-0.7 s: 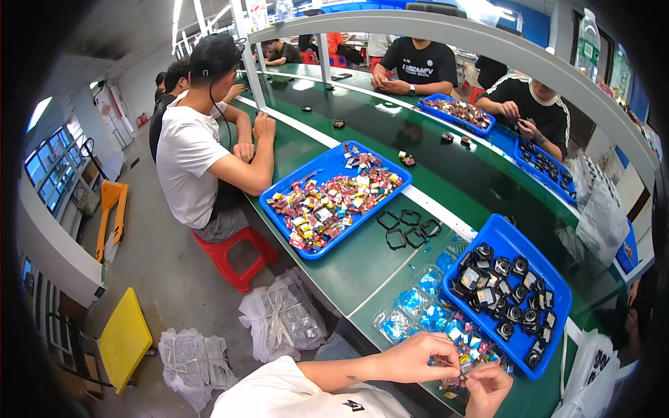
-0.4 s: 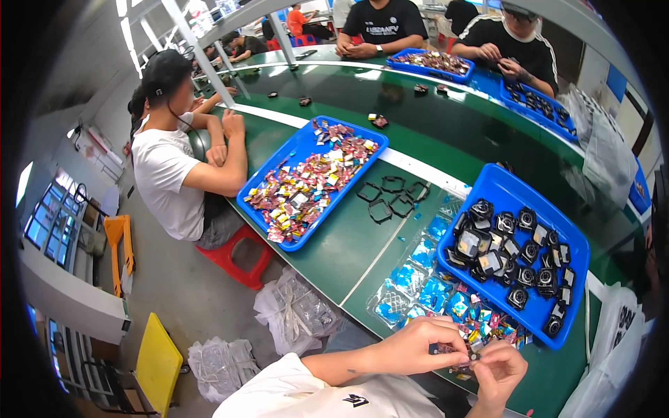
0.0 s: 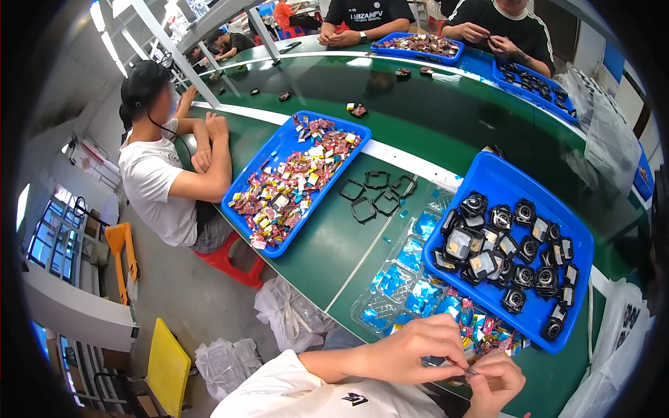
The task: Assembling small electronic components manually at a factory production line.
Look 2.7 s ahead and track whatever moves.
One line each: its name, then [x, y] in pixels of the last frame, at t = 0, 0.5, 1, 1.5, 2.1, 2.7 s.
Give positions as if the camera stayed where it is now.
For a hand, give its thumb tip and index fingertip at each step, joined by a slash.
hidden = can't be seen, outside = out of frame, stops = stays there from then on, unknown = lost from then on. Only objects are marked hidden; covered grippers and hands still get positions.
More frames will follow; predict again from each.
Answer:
small pink circuit board with wired speaker: [439, 363] [435, 363] [437, 373] [411, 348] [409, 343] [425, 342]
black smartwatch case: [513, 300] [513, 300] [513, 300] [513, 300] [494, 318] [466, 336]
left hand: [458, 370]/[462, 365] [453, 379]/[452, 376] [449, 392]/[450, 389] [432, 361]/[432, 358] [431, 351]/[431, 350] [450, 341]/[448, 339]
right hand: [468, 372]/[474, 369] [466, 388]/[470, 382] [467, 375]/[473, 373] [493, 324]/[503, 298] [501, 317]/[505, 288] [473, 333]/[482, 313]

